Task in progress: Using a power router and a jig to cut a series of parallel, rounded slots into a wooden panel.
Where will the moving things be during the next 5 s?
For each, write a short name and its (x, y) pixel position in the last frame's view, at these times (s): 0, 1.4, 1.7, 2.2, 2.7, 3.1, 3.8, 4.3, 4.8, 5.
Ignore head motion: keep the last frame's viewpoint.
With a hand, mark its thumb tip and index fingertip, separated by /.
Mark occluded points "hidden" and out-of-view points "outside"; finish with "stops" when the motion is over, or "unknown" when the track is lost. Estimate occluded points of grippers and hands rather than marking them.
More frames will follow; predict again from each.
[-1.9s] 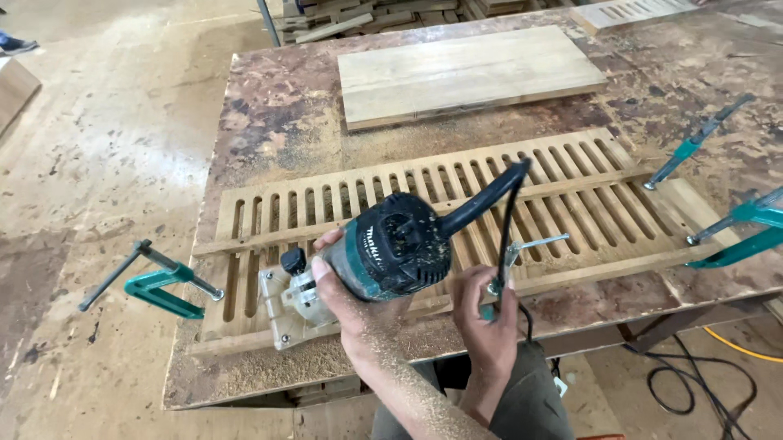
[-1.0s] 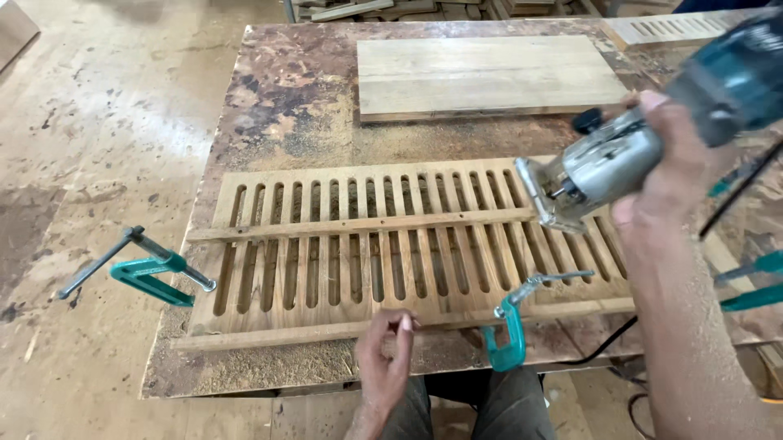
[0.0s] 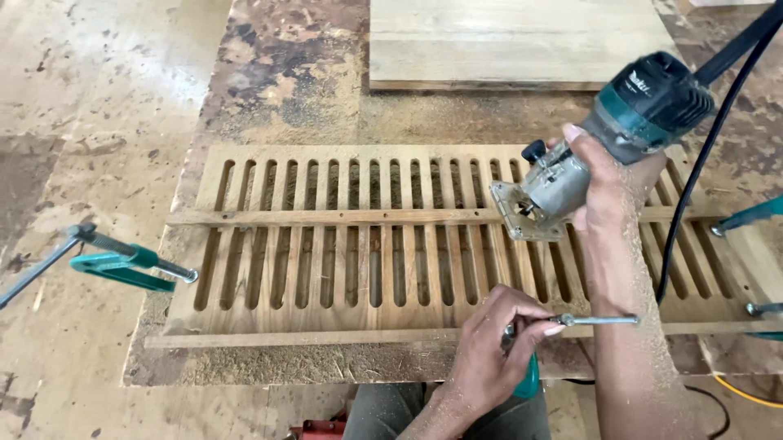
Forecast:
Makita trim router: (606, 141) (560, 166) (564, 166) (568, 172) (546, 168) (508, 170) (486, 187) (483, 192) (485, 201) (486, 203)
left hand: (555, 323)/(550, 314) (480, 317)/(489, 305) (515, 326)/(519, 328) (493, 296)/(508, 283) (597, 159)/(555, 90) (558, 156)/(524, 119) (450, 253)/(450, 242) (462, 269)/(446, 243) (457, 284)/(441, 248) (457, 288)/(442, 248)
right hand: (567, 123)/(601, 116) (522, 155)/(542, 148) (522, 156)/(542, 152) (526, 164)/(547, 151) (508, 177)/(539, 139) (463, 167)/(500, 142) (439, 190)/(460, 181) (433, 191)/(459, 178) (447, 195)/(468, 179) (448, 200)/(468, 190)

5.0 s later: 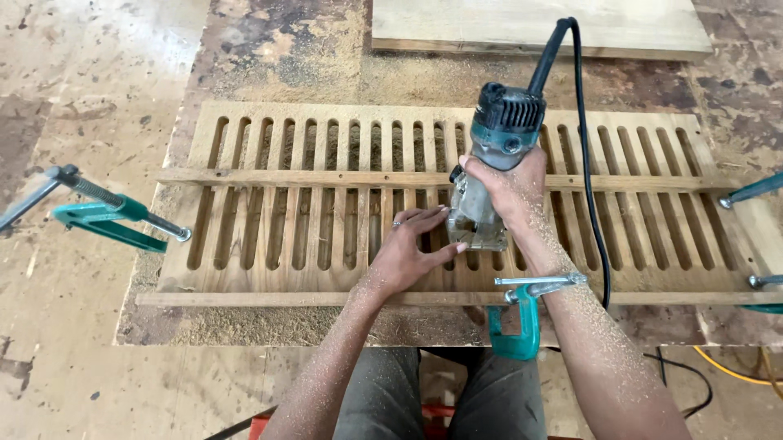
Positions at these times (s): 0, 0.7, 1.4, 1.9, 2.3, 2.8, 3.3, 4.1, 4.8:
Makita trim router: (495, 163) (500, 180) (500, 197) (500, 199) (505, 199) (505, 189) (505, 181) (504, 172) (501, 175)
left hand: (461, 250)/(446, 211) (455, 263)/(446, 215) (457, 264)/(449, 216) (452, 267)/(445, 218) (451, 268)/(445, 221) (450, 261)/(444, 214) (451, 250)/(446, 210) (452, 237)/(451, 210) (447, 236)/(448, 208)
right hand: (456, 157)/(478, 148) (454, 183)/(467, 172) (458, 213)/(468, 190) (459, 215)/(469, 190) (454, 217)/(466, 192) (455, 207)/(465, 190) (456, 196)/(467, 180) (455, 186)/(465, 170) (452, 186)/(467, 168)

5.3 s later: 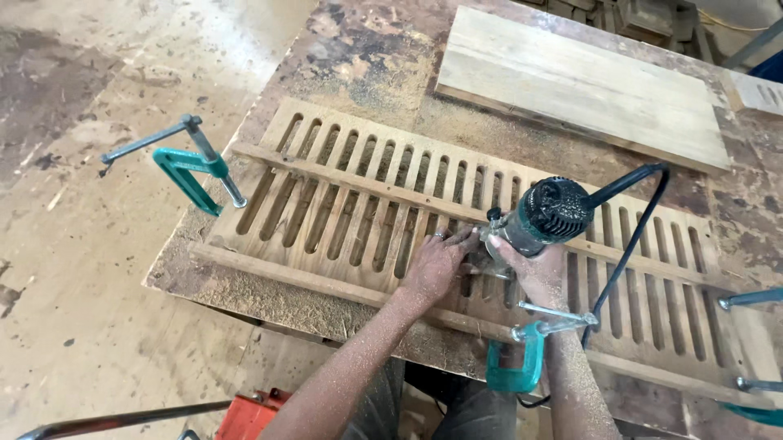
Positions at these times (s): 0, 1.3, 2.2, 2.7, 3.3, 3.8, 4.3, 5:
Makita trim router: (536, 222) (525, 241) (525, 254) (534, 262) (532, 268) (542, 240) stops
left hand: (467, 268)/(478, 240) (498, 301)/(491, 257) (477, 328)/(487, 249) (487, 338)/(490, 253) (480, 323)/(488, 251) (490, 347)/(488, 271) (498, 342)/(504, 325) (481, 326)/(465, 292)
right hand: (484, 237)/(512, 213) (506, 268)/(522, 239) (507, 263)/(529, 234) (524, 268)/(536, 244) (489, 206)/(498, 176) (503, 256)/(514, 229) (513, 249)/(527, 223) (515, 251)/(524, 228)

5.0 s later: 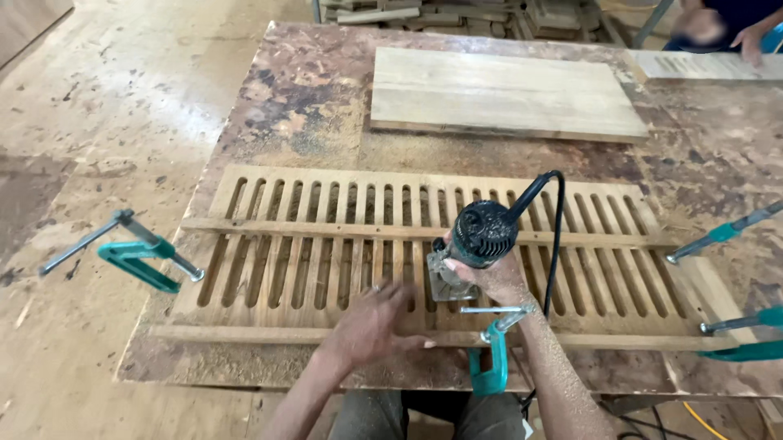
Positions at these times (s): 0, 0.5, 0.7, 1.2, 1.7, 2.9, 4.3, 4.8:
Makita trim router: (471, 247) (474, 252) (476, 257) (478, 261) (480, 266) (478, 262) (486, 276) (490, 279)
left hand: (434, 339)/(416, 310) (448, 353)/(428, 260) (446, 352)/(428, 262) (444, 350)/(427, 266) (445, 351)/(427, 268) (441, 339)/(462, 321) (438, 352)/(427, 274) (437, 352)/(427, 277)
right hand: (446, 260)/(450, 237) (446, 279)/(448, 244) (451, 285)/(450, 247) (455, 290)/(450, 247) (451, 291)/(450, 244) (459, 294)/(454, 252) (462, 312)/(454, 264) (467, 319)/(459, 267)

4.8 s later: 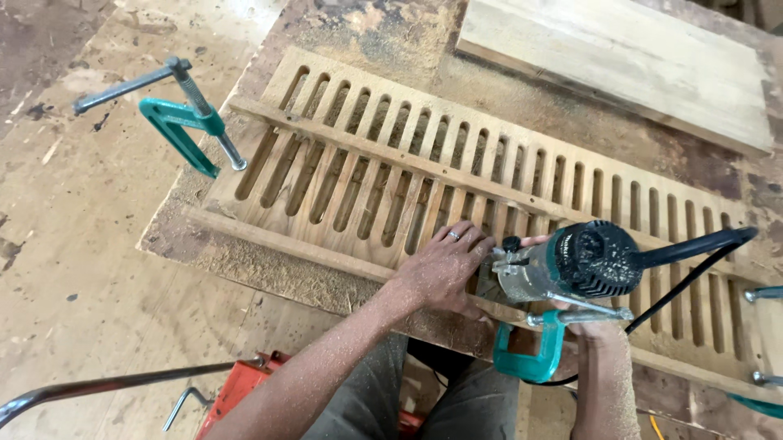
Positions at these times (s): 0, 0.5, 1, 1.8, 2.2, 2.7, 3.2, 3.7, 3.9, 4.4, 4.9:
Makita trim router: (565, 265) (561, 266) (563, 266) (563, 261) (562, 258) (564, 243) (564, 231) (562, 230) (568, 225) (565, 213) (568, 203)
left hand: (480, 322)/(490, 241) (478, 322)/(491, 242) (484, 322)/(489, 242) (485, 289)/(485, 238) (480, 292)/(498, 241) (484, 283)/(496, 231) (486, 279)/(495, 222) (485, 280)/(495, 220) (487, 276)/(495, 219) (490, 264)/(480, 231) (493, 249)/(497, 210)
right hand: (522, 298)/(528, 241) (519, 292)/(534, 228) (516, 295)/(534, 228) (520, 306)/(530, 236) (533, 292)/(540, 234) (526, 270)/(538, 208) (529, 266)/(541, 205) (501, 249)/(527, 217) (500, 240)/(524, 216) (499, 224)/(531, 195) (511, 222)/(534, 191)

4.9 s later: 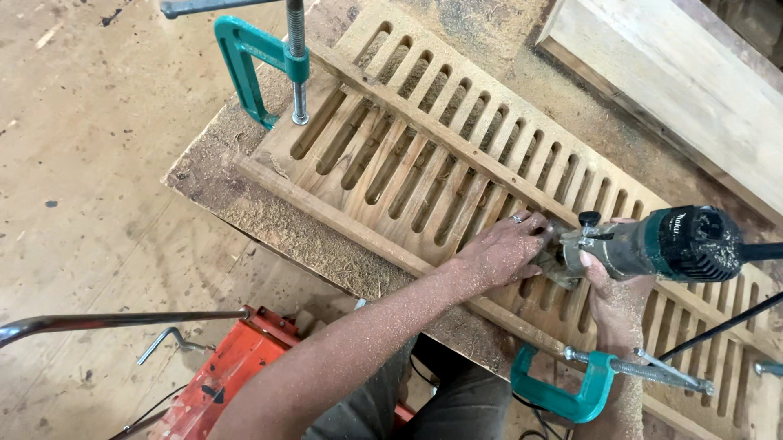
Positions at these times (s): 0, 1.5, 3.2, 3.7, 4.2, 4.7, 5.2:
Makita trim router: (644, 247) (647, 274) (627, 304) (627, 302) (627, 299) (629, 301) (625, 312)
left hand: (535, 269)/(553, 231) (544, 295)/(559, 243) (565, 242)/(570, 238) (538, 243)/(568, 229) (529, 281)/(559, 253) (533, 317)/(558, 264) (532, 310)/(555, 275)
right hand: (582, 254)/(616, 227) (606, 271)/(644, 245) (560, 412)/(592, 375) (586, 313)/(617, 271) (586, 312)/(618, 271) (589, 314)/(625, 272) (588, 338)/(609, 275)

